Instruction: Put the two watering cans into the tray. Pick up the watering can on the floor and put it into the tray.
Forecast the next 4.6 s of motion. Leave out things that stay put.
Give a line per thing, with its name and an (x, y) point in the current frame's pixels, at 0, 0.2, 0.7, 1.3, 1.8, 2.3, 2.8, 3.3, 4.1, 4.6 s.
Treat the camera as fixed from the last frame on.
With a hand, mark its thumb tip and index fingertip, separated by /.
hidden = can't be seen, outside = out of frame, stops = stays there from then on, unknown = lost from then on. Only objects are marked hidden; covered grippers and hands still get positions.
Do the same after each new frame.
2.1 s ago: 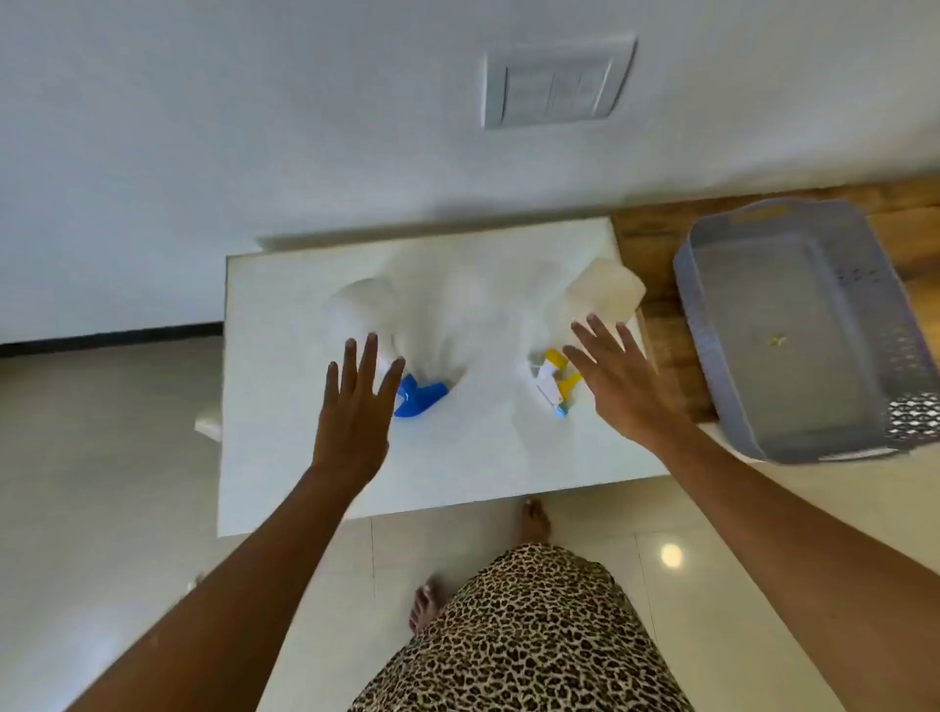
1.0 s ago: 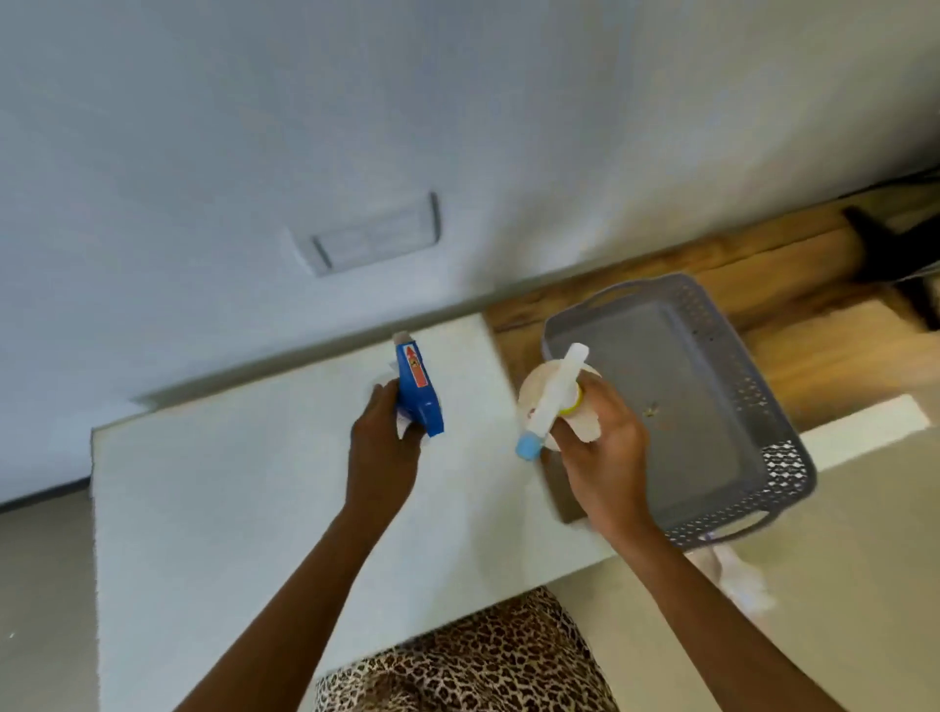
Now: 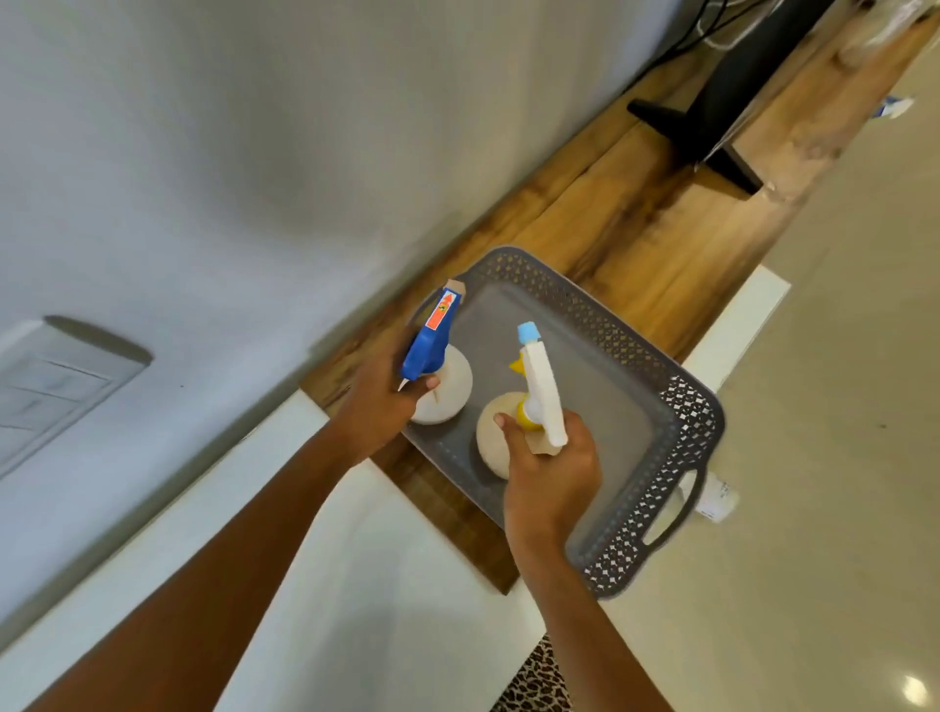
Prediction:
cream spray bottle with light blue nozzle: (519, 426) (493, 419) (498, 432) stops
spray bottle with pink and blue head: (709, 496) (709, 496) (709, 496) (709, 496) (709, 496) (709, 496) (720, 482) outside (655, 503) (640, 508)
left hand: (440, 371)/(428, 320) (443, 369)/(435, 323) (443, 373)/(425, 330) (537, 540)/(536, 517) (843, 497)/(842, 472) (675, 485)/(669, 470) (663, 494)/(656, 482) outside/(922, 471) (607, 528)/(589, 489) (607, 539)/(577, 490)
right hand: (497, 411)/(534, 408) (462, 399)/(510, 413) (466, 417)/(519, 423) (597, 511)/(663, 467) (866, 547)/(890, 525) (690, 487)/(695, 464) (698, 477)/(705, 464) outside (618, 519)/(641, 492) (593, 515)/(621, 479)

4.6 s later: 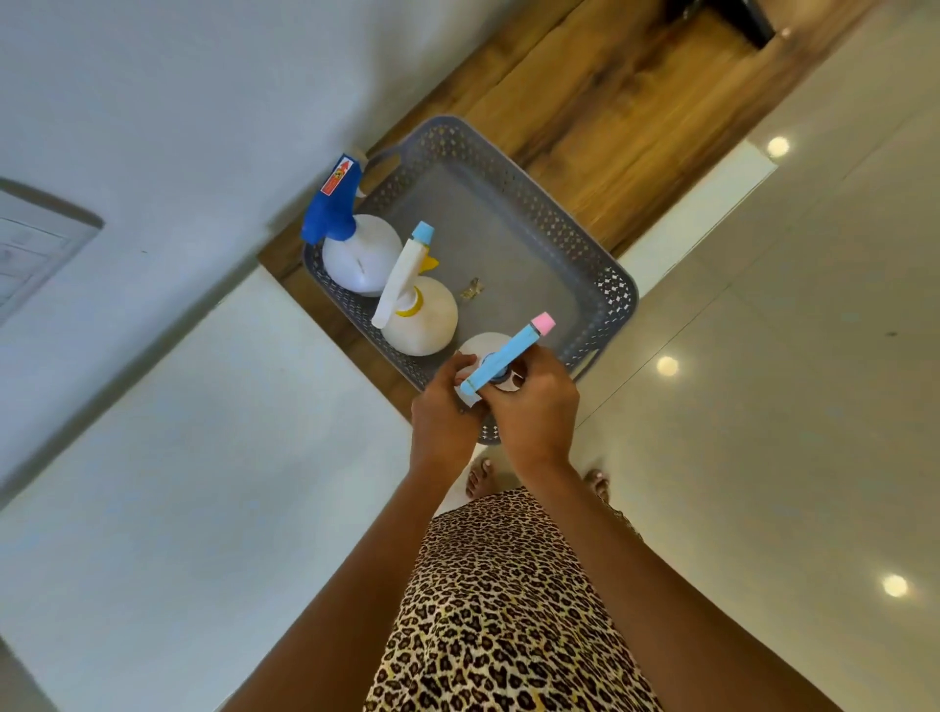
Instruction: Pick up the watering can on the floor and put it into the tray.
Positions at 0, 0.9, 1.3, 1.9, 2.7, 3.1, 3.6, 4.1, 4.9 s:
spray bottle with white and navy head: hidden outside outside outside outside outside outside hidden (655, 345)
left hand: (489, 395)/(472, 355) outside outside outside outside outside outside unknown
right hand: (471, 373)/(506, 347) outside outside outside outside outside outside unknown

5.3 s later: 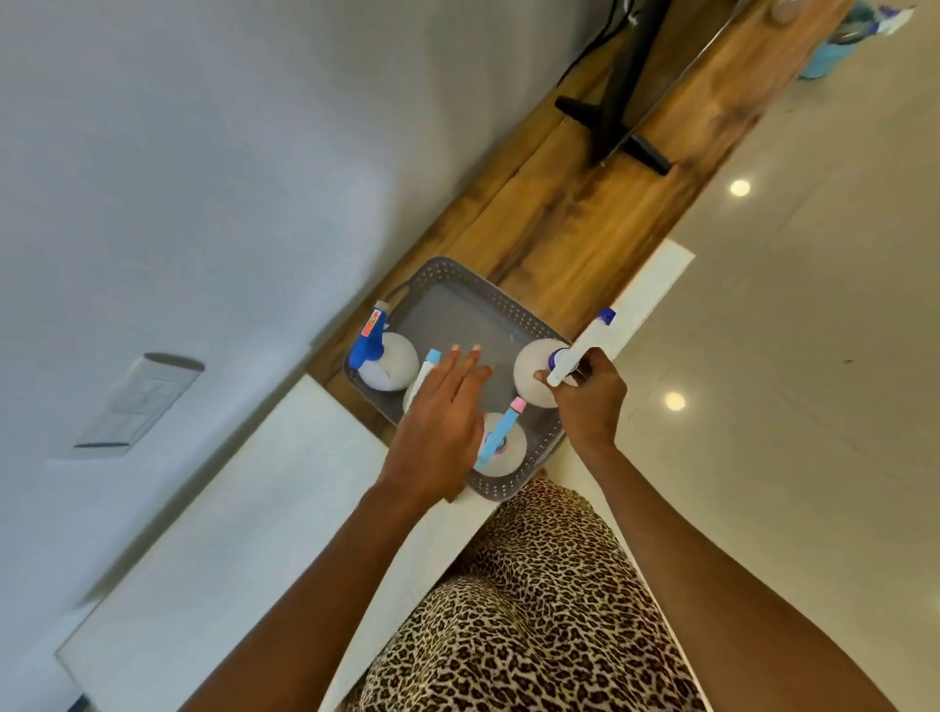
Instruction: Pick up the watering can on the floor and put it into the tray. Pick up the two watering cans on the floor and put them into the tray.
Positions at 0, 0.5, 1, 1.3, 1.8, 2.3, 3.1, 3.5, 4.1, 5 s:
cream spray bottle with yellow nozzle: hidden hidden hidden hidden outside outside outside outside (211, 707) outside
left hand: (478, 417)/(483, 371) (479, 397)/(476, 361) (455, 406)/(446, 366) (380, 548)/(353, 496) outside outside outside outside outside outside
right hand: (538, 374)/(565, 353) (524, 377)/(547, 351) (551, 394)/(573, 344) (522, 412)/(533, 370) outside outside outside outside (244, 707)/(251, 696) outside

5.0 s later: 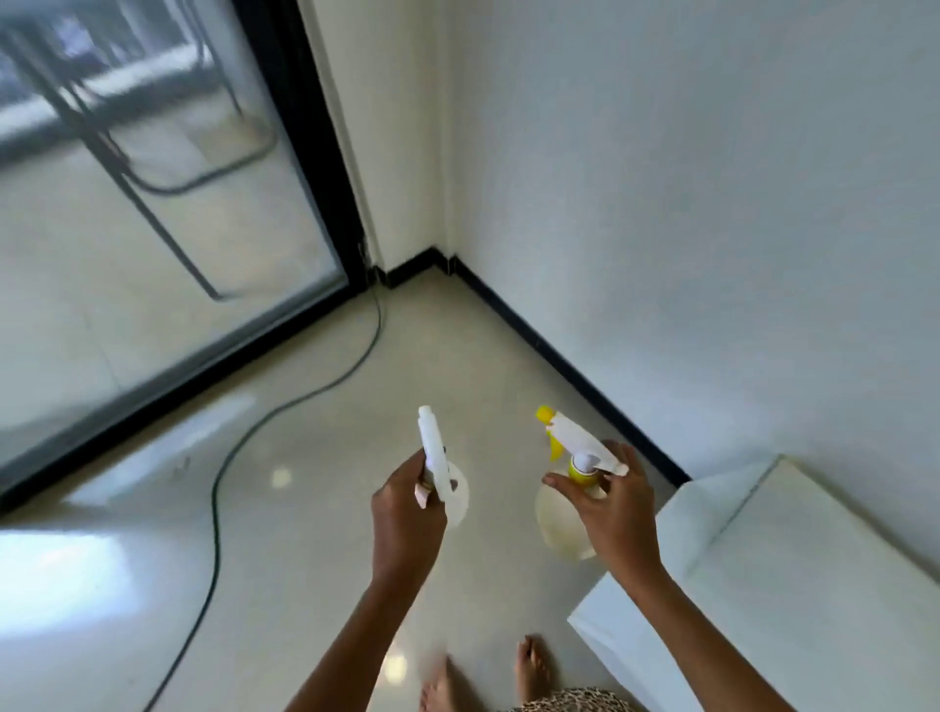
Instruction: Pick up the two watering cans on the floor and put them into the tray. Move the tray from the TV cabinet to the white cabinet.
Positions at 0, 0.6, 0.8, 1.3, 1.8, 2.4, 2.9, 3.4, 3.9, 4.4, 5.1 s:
white spray bottle with white nozzle and yellow collar: (445, 486) outside hidden hidden hidden outside outside outside outside stops
cream spray bottle with yellow nozzle: (570, 504) outside hidden hidden hidden outside outside outside outside stops
left hand: (430, 492)/(448, 468) outside unknown

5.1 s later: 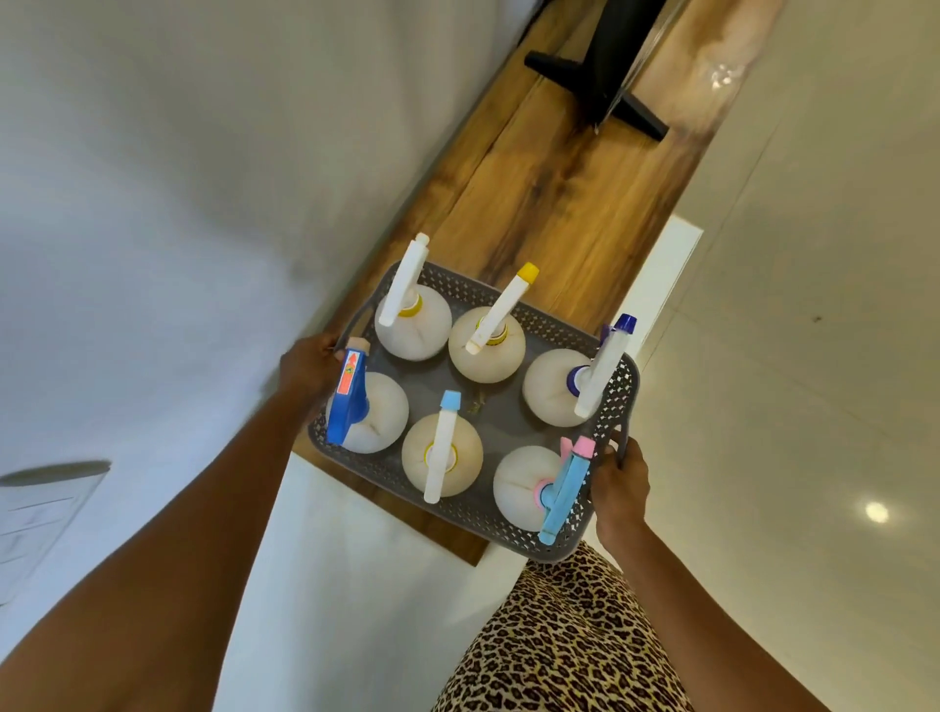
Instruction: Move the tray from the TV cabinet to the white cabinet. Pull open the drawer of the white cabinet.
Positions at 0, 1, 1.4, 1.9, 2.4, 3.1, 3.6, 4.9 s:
gray perforated plastic tray: (473, 408) (213, 650) hidden outside outside outside outside outside
right hand: (605, 439)/(603, 434) (707, 341)/(665, 364) unknown

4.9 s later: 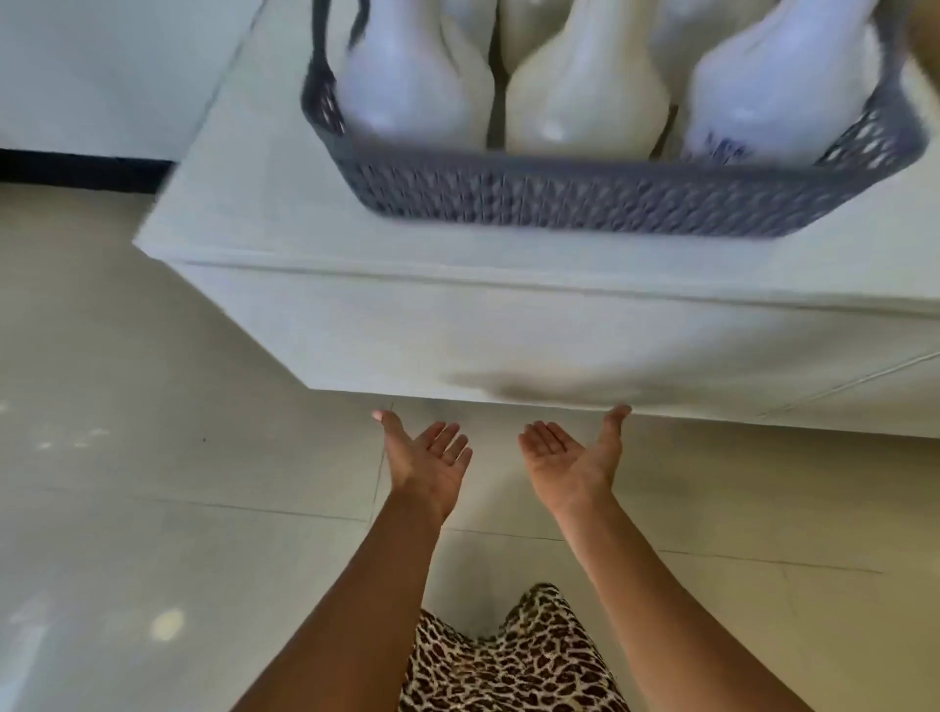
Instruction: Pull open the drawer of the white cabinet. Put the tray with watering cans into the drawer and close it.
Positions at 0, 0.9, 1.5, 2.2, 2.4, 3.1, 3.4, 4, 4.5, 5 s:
gray perforated plastic tray: (602, 125) (602, 125) (602, 125) (602, 125) (602, 125) (602, 125) (602, 125) (602, 125) (602, 125) (565, 163)
white cabinet drawer: (543, 341) (526, 334) (565, 452) (584, 455) (584, 469) (578, 532) (578, 558) (567, 566) stops
left hand: (387, 407)/(453, 424) (419, 393)/(457, 411) (462, 513)/(258, 472) (433, 636)/(392, 505) (428, 711)/(382, 555) outside outside outside (258, 24)/outside outside/(352, 8)
right hand: (617, 401)/(542, 426) (609, 408)/(546, 408) (539, 588)/(716, 593) (543, 632)/(636, 508) outside/(637, 560) outside outside outside outside outside/(827, 36)

